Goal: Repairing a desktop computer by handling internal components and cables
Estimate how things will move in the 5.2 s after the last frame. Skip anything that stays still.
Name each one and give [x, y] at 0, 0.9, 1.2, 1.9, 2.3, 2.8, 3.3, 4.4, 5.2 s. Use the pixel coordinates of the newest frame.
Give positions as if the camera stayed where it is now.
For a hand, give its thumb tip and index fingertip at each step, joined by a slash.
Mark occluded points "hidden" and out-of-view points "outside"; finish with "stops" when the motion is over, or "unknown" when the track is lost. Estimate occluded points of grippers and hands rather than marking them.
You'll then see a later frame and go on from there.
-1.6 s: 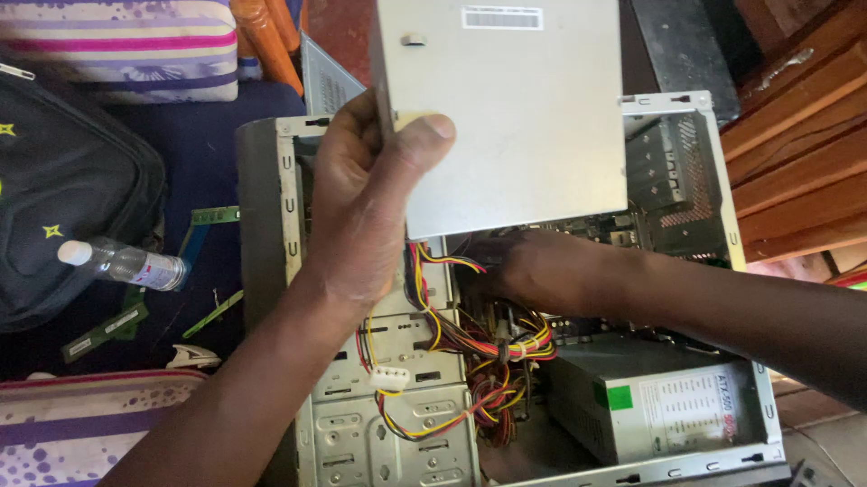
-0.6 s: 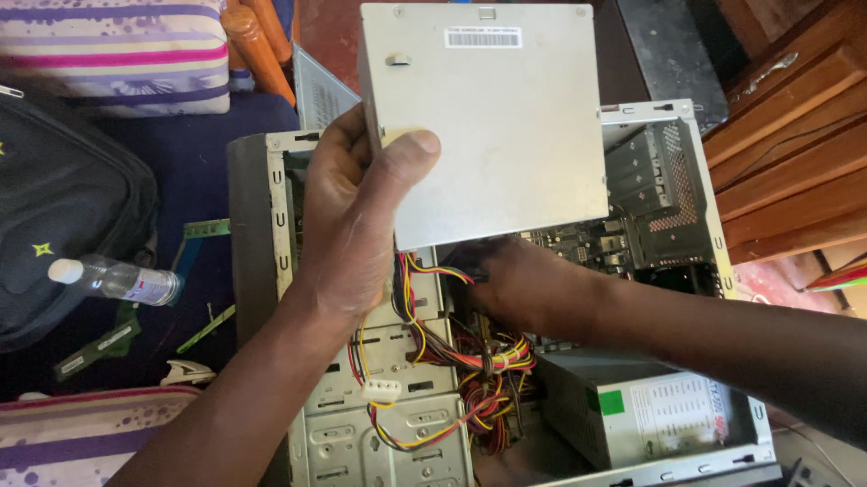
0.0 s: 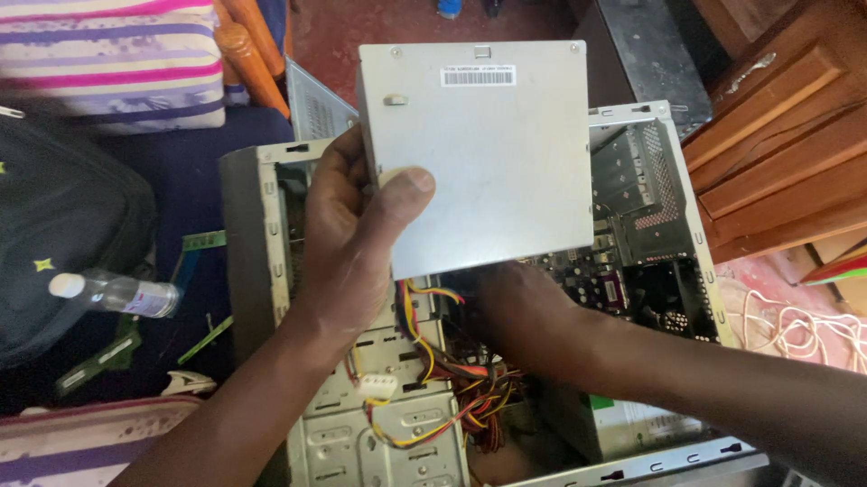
silver power supply unit: [477, 154] [476, 154] [471, 153] [470, 56] [582, 1] [478, 22] [445, 25] [465, 65] [550, 114]
multicolored power supply cable bundle: [458, 363] [455, 352] [451, 347] [478, 324] [510, 259] [495, 258] [499, 241] [489, 275] [489, 296]
left hand: [416, 179]/[398, 129] [419, 178]/[393, 136] [410, 177]/[398, 143] [381, 85]/[382, 53] [485, 18]/[486, 13] [372, 9]/outside [349, 6]/outside [381, 35]/outside [483, 80]/[489, 84]
right hand: [479, 319]/[486, 311] [465, 315]/[461, 306] [466, 326]/[471, 313] [536, 383]/[532, 336] [564, 269]/[554, 272] [546, 286]/[547, 284] [658, 228]/[646, 221] [606, 217]/[659, 202] [617, 222]/[617, 230]

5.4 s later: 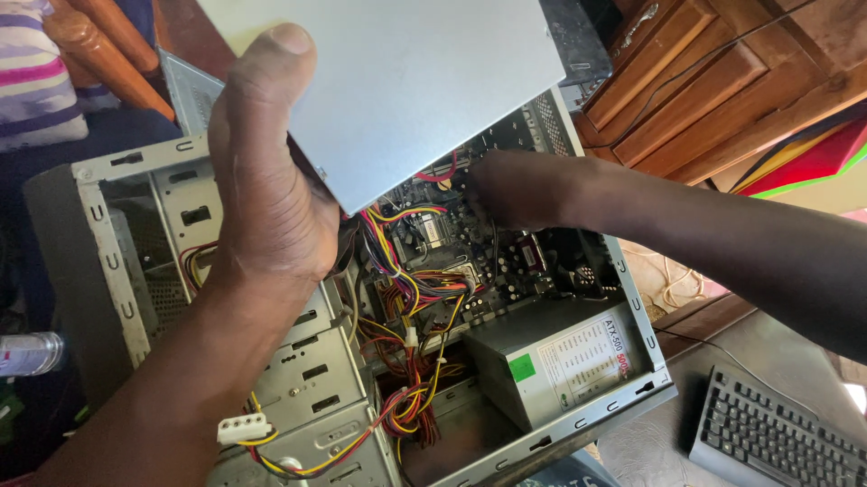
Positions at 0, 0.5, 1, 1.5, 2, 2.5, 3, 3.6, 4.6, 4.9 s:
silver power supply unit: [393, 74] [404, 76] [414, 63] [402, 73] [389, 80] [388, 89] [391, 102] [396, 103] outside outside
multicolored power supply cable bundle: [413, 281] [415, 282] [412, 287] [410, 293] [411, 291] [411, 276] [413, 265] [413, 270] [405, 267] [450, 320]
left hand: [288, 43]/[307, 69] [303, 46]/[322, 63] [325, 57]/[325, 94] [308, 46]/[314, 70] [285, 44]/[266, 37] [285, 39]/[285, 48] [273, 37]/[291, 53] [286, 39]/[268, 51] outside outside
right hand: [529, 186]/[534, 192] [504, 222]/[498, 236] [511, 214]/[482, 219] [494, 224]/[494, 229] [496, 218]/[481, 206] [514, 200]/[511, 211] [512, 208]/[514, 205] [519, 207]/[529, 208] [502, 220]/[494, 221] [555, 180]/[533, 152]

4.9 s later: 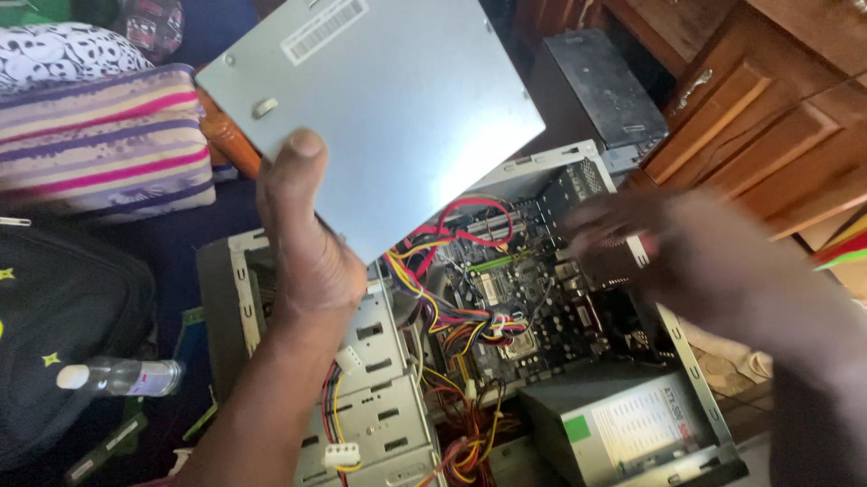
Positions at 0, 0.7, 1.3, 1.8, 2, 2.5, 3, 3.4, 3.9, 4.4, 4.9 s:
silver power supply unit: [377, 111] [512, 183] [601, 230] [727, 308] [777, 351] [830, 403] [716, 310] [589, 238] [555, 271] [535, 259] [531, 262]
black power cord: hidden hidden hidden hidden outside outside outside outside [679, 53] [702, 96] [720, 115]
right hand: [593, 260]/[573, 234] [637, 415]/[633, 394] outside/[842, 346] outside/[754, 442] [776, 483]/outside outside outside [821, 195]/[809, 195] [578, 170]/[599, 162] [589, 176]/[547, 135] [560, 176]/[562, 190]

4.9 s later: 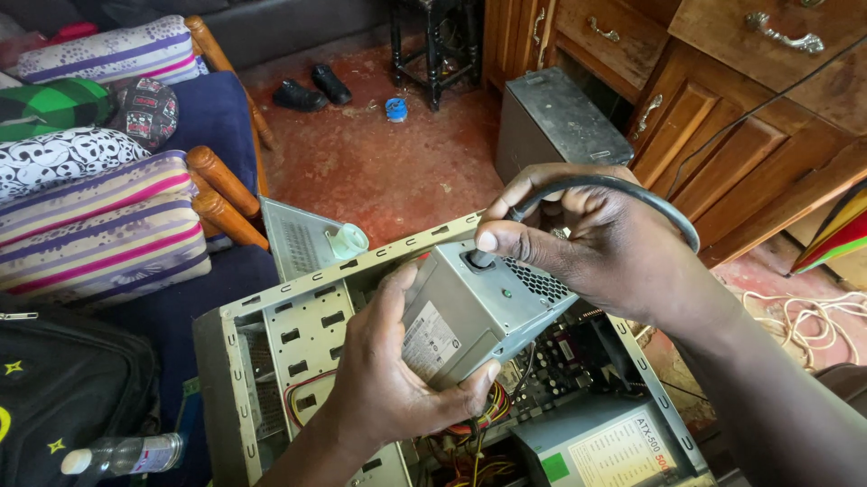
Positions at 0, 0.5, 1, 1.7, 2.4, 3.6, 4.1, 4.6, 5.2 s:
silver power supply unit: [477, 311] [471, 317] [470, 319] [365, 273] [347, 290] [358, 282] [362, 283] [356, 295] [370, 295]
black power cord: [596, 181] [583, 199] [571, 191] [410, 159] stops
left hand: [490, 370]/[423, 262] [488, 369]/[425, 261] [485, 364]/[412, 261] [302, 263]/[310, 241] [280, 275]/[291, 255] unknown
right hand: [478, 239]/[489, 248] [471, 257]/[472, 249] [458, 249]/[465, 261] [549, 257]/[545, 205] [440, 391]/[426, 208] [435, 348]/[404, 221] [443, 356]/[402, 212] [455, 359]/[414, 209] [453, 363]/[408, 208]

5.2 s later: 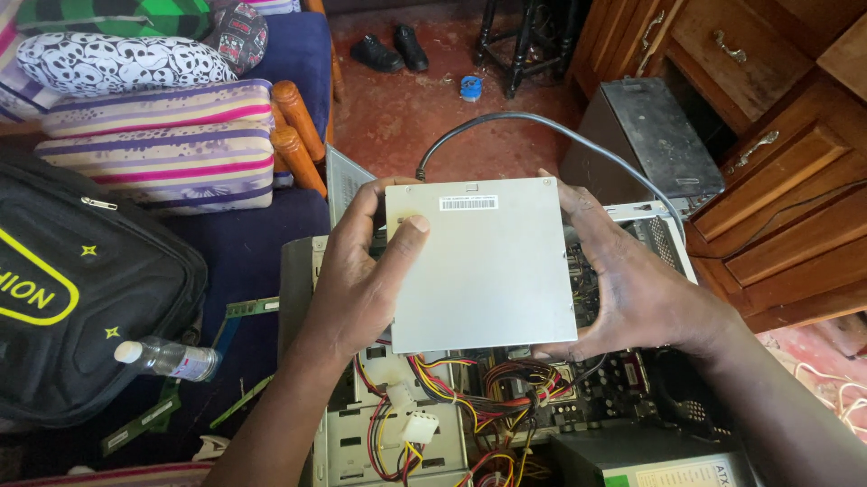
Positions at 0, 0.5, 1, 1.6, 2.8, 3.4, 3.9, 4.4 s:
silver power supply unit: [480, 264] [481, 264] [479, 265] [472, 269] [463, 266] stops
left hand: [417, 221]/[421, 197] [417, 222]/[420, 196] [417, 224]/[419, 200] [413, 227]/[413, 197] [341, 203]/[387, 194] [300, 193]/[387, 195] stops
right hand: [542, 356]/[542, 181] [544, 353]/[543, 183] [545, 355]/[544, 179] [544, 358]/[552, 187] [488, 381]/[464, 172] [487, 380]/[467, 173] stops

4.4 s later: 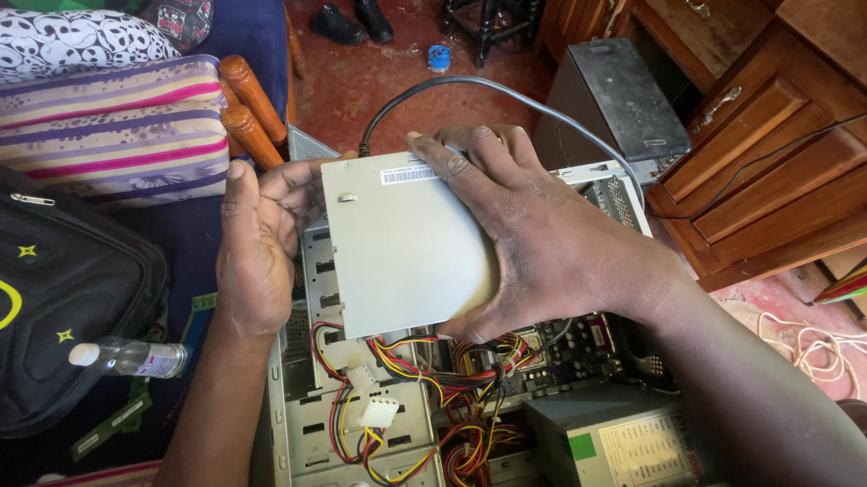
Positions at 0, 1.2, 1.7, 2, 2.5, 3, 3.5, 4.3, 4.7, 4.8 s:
left hand: [235, 170]/[336, 169] [386, 230]/[357, 174] stops
right hand: [445, 350]/[411, 138] [568, 409]/[557, 406] [540, 376]/[529, 372] [537, 374]/[506, 368] [538, 370]/[496, 351] [566, 321]/[536, 307] [539, 358]/[502, 335] [530, 361]/[492, 343] [532, 363]/[499, 350] [533, 363]/[505, 353]

